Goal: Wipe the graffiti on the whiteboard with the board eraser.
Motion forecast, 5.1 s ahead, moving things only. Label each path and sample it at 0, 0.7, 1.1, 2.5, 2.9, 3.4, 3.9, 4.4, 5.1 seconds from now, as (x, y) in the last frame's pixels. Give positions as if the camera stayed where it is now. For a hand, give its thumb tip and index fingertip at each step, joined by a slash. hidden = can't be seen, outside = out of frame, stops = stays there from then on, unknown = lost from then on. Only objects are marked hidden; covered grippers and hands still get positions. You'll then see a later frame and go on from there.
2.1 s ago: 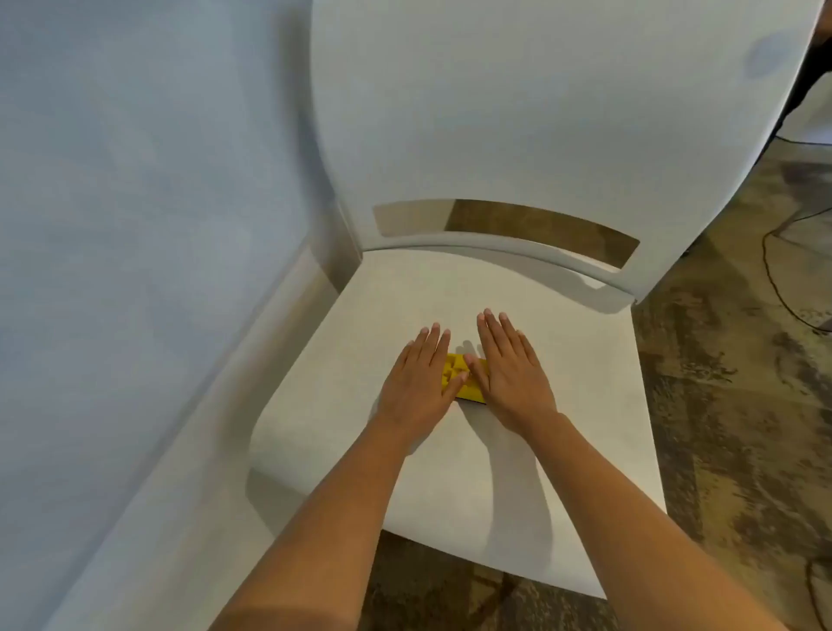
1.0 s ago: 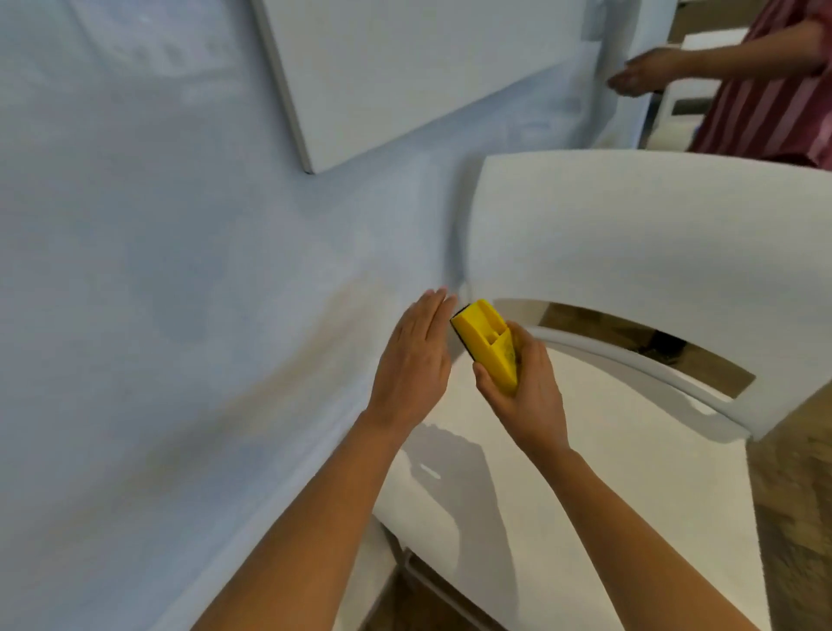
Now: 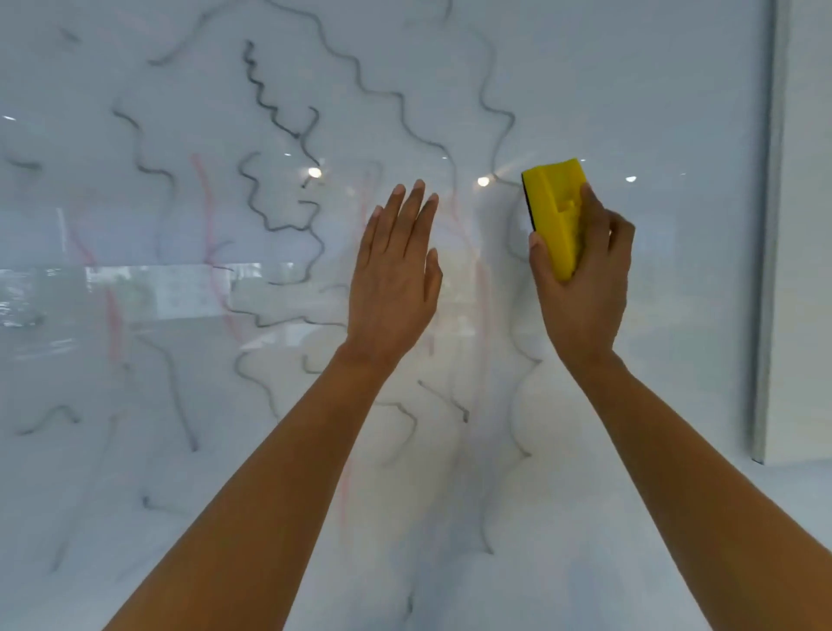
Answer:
yellow board eraser: (559, 219) (520, 126) (536, 95) (477, 66) (384, 103) (361, 207) (355, 183) (363, 102) (411, 117)
left hand: (420, 244)/(417, 191) (268, 178)/(248, 124) (271, 185)/(247, 134) (270, 187)/(246, 135) (271, 188)/(247, 136) (269, 186)/(245, 135) (268, 186)/(247, 135) stops
right hand: (538, 230)/(595, 182) (506, 123)/(565, 89) (520, 93)/(582, 66) (464, 74)/(511, 33) (381, 120)/(408, 71) (367, 217)/(383, 171) (359, 200)/(372, 151) (347, 123)/(380, 79) (399, 135)/(439, 92)

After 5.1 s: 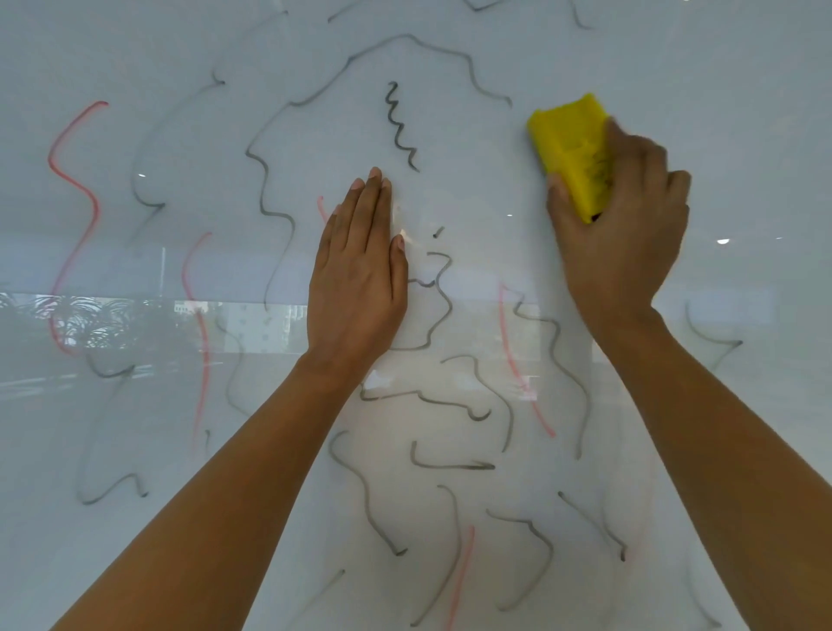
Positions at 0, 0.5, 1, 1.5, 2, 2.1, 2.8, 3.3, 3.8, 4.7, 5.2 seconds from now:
yellow board eraser: (580, 159) (537, 175) (472, 169) (414, 212) (382, 232) (392, 164) (296, 233) (297, 212) (310, 244) (351, 348) (434, 293)
left hand: (389, 235)/(375, 180) (329, 215)/(319, 164) (245, 254)/(236, 203) (248, 257)/(237, 206) (246, 259)/(237, 208) (246, 258)/(237, 208) (176, 239)/(214, 207) (97, 294)/(103, 254) (90, 315)/(95, 269) (238, 265)/(241, 215) (305, 253)/(299, 202)
right hand: (558, 180)/(612, 131) (515, 194)/(558, 138) (458, 192)/(496, 135) (413, 219)/(436, 154) (387, 253)/(397, 188) (384, 186)/(410, 120) (299, 265)/(311, 194) (288, 255)/(302, 185) (316, 273)/(326, 204) (361, 380)/(367, 319) (432, 319)/(458, 258)

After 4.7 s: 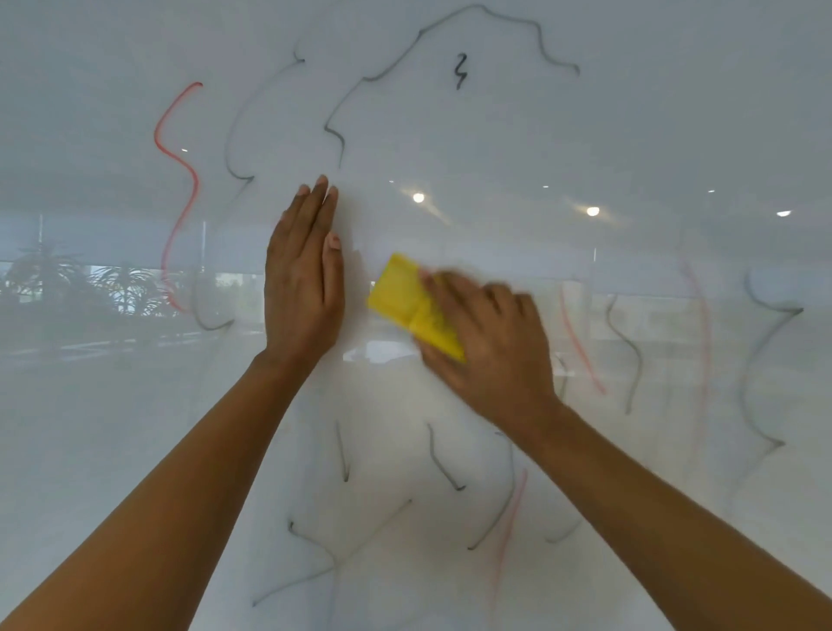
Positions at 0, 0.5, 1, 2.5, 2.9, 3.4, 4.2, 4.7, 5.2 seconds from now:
yellow board eraser: (421, 308) (498, 259) (597, 192) (609, 353) (687, 309) (803, 231) (610, 243) (562, 103) (686, 9)
left hand: (324, 232)/(324, 186) (381, 221)/(374, 174) (417, 206)/(410, 158) (431, 210)/(419, 161) stops
right hand: (429, 337)/(437, 282) (496, 283)/(523, 226) (567, 224)/(616, 173) (610, 367)/(630, 317) (675, 333)/(721, 285) (749, 252)/(829, 214) (612, 272)/(645, 203) (556, 142)/(594, 66) (669, 28)/outside

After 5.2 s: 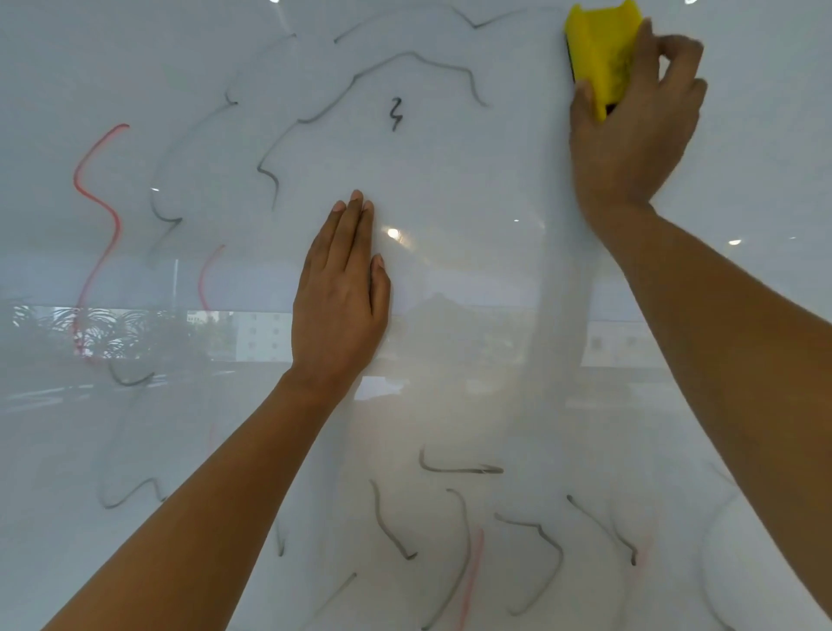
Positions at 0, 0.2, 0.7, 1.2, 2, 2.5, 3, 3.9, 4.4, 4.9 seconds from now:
yellow board eraser: (606, 59) (528, 48) (591, 23) (541, 37) (448, 1) (357, 30) outside (211, 162) (245, 136) (231, 49)
left hand: (368, 254)/(356, 203) (369, 254)/(356, 203) (368, 254)/(357, 203) (368, 256)/(357, 202) (370, 257)/(357, 203) (372, 256)/(359, 205) (235, 267)/(222, 215) (165, 287)/(147, 236) stops
right hand: (591, 76)/(655, 16) (513, 95)/(542, 26) (581, 45)/outside (542, 75)/(562, 16) (435, 67)/outside (372, 86)/(359, 12) (363, 51)/outside (249, 203)/(214, 152) (281, 195)/(254, 145) (255, 96)/(234, 30)

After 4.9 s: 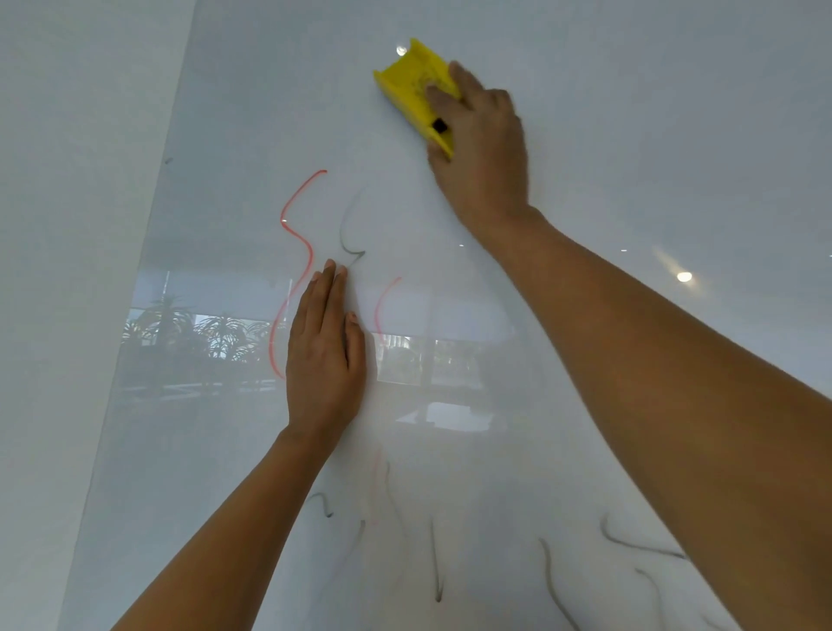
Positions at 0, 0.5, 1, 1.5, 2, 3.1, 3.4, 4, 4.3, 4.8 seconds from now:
yellow board eraser: (426, 99) (325, 257) (300, 245) (287, 235) (403, 213) (407, 230) (330, 318) (326, 385) (348, 422) (348, 532)
left hand: (346, 315)/(336, 268) (303, 308)/(296, 265) (240, 347)/(232, 310) (210, 343)/(217, 309) (256, 301)/(277, 271) (255, 301)/(283, 275) (228, 259)/(286, 251) (301, 278)/(323, 257) (329, 285)/(337, 253) (353, 305)/(342, 260)
right hand: (440, 140)/(430, 82) (358, 269)/(324, 233) (328, 267)/(288, 231) (316, 269)/(274, 226) (432, 260)/(412, 212) (431, 272)/(408, 226) (364, 357)/(331, 310) (360, 421)/(322, 385) (402, 436)/(363, 403) (400, 551)/(352, 528)

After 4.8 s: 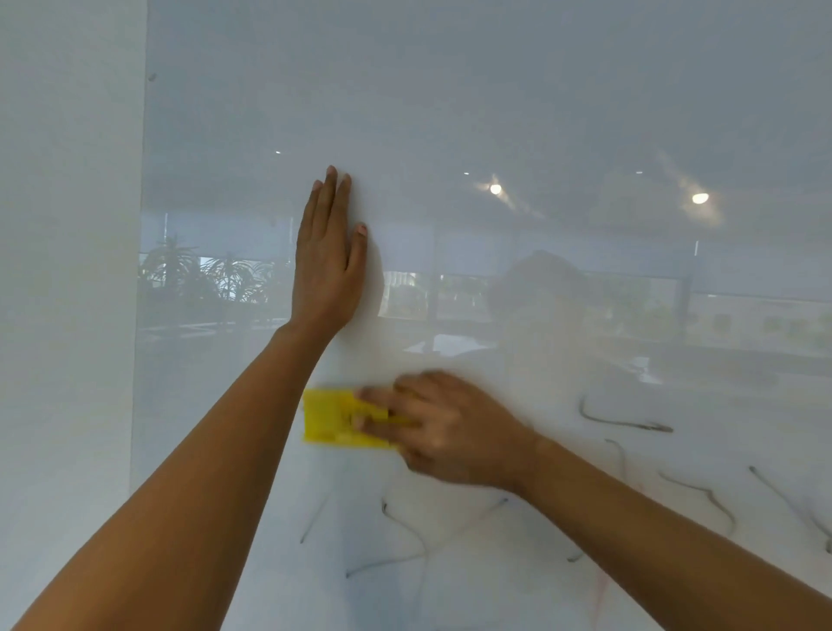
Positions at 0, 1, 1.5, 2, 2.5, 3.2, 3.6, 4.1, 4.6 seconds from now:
yellow board eraser: (361, 419) (323, 500) (338, 436) (365, 525) outside outside (478, 436) (684, 335) (671, 393)
left hand: (353, 221)/(340, 176) (355, 222)/(340, 174) (358, 266)/(345, 218) (365, 296)/(353, 249) (374, 310)/(366, 266) (374, 312)/(365, 268) (373, 313)/(366, 269) (393, 308)/(387, 260) (452, 284)/(455, 234)
right hand: (406, 433)/(365, 415) (359, 519)/(319, 508) (373, 473)/(326, 437) (402, 564)/(355, 538) outside outside (489, 464)/(478, 424) (646, 365)/(684, 325) (650, 427)/(672, 380)

